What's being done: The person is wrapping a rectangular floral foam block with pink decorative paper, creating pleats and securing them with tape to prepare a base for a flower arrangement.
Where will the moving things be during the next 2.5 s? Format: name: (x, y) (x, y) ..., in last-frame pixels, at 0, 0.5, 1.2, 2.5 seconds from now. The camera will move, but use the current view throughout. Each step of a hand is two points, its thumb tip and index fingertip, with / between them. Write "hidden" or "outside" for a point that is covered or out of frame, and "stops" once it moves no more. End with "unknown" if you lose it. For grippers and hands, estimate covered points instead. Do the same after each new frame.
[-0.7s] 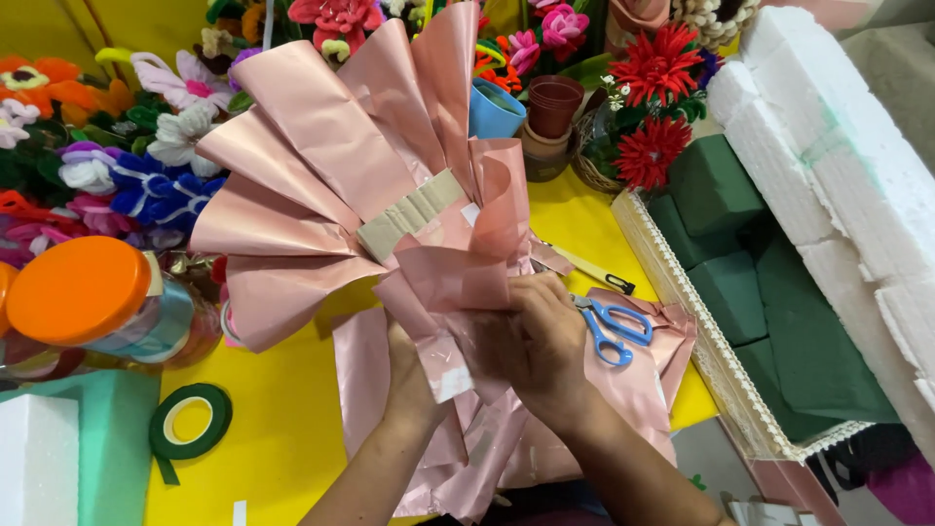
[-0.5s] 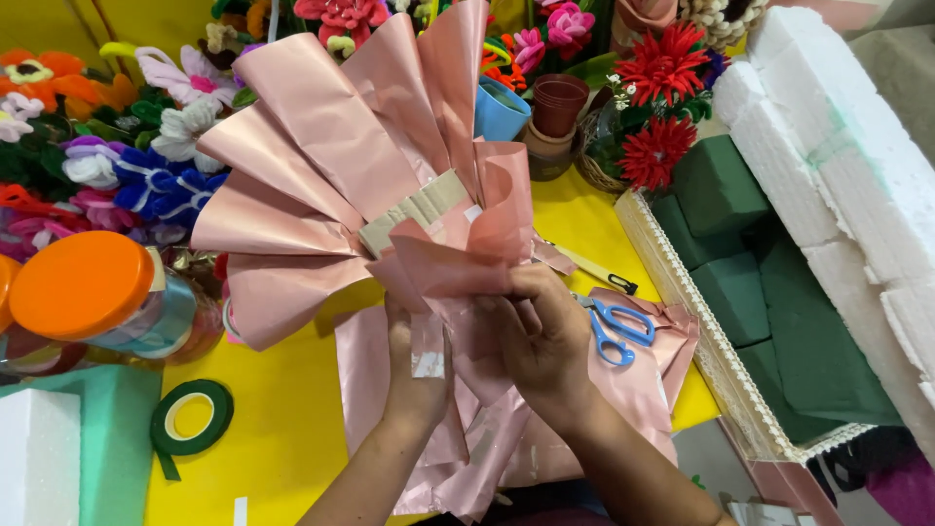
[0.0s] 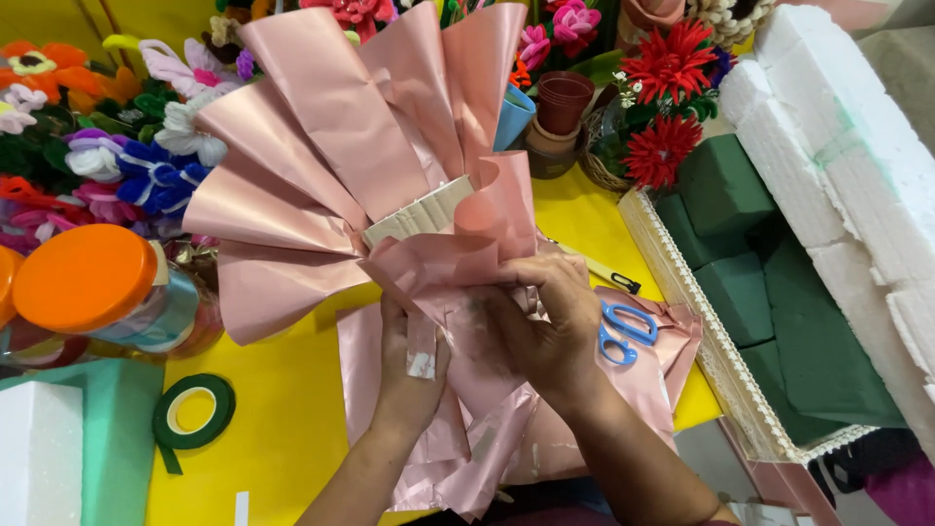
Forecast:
foam block wrapped in pleated pink paper: (409, 224) (401, 226) (384, 224) (369, 235)
small folded pink paper piece: (441, 275) (431, 301) (450, 319) (575, 240)
left hand: (447, 323)/(409, 281) (445, 312)/(405, 266) (430, 329)/(404, 283) (423, 315)/(388, 273)
right hand: (474, 283)/(490, 273) (484, 311)/(500, 283) (482, 358)/(460, 350) (575, 283)/(562, 257)

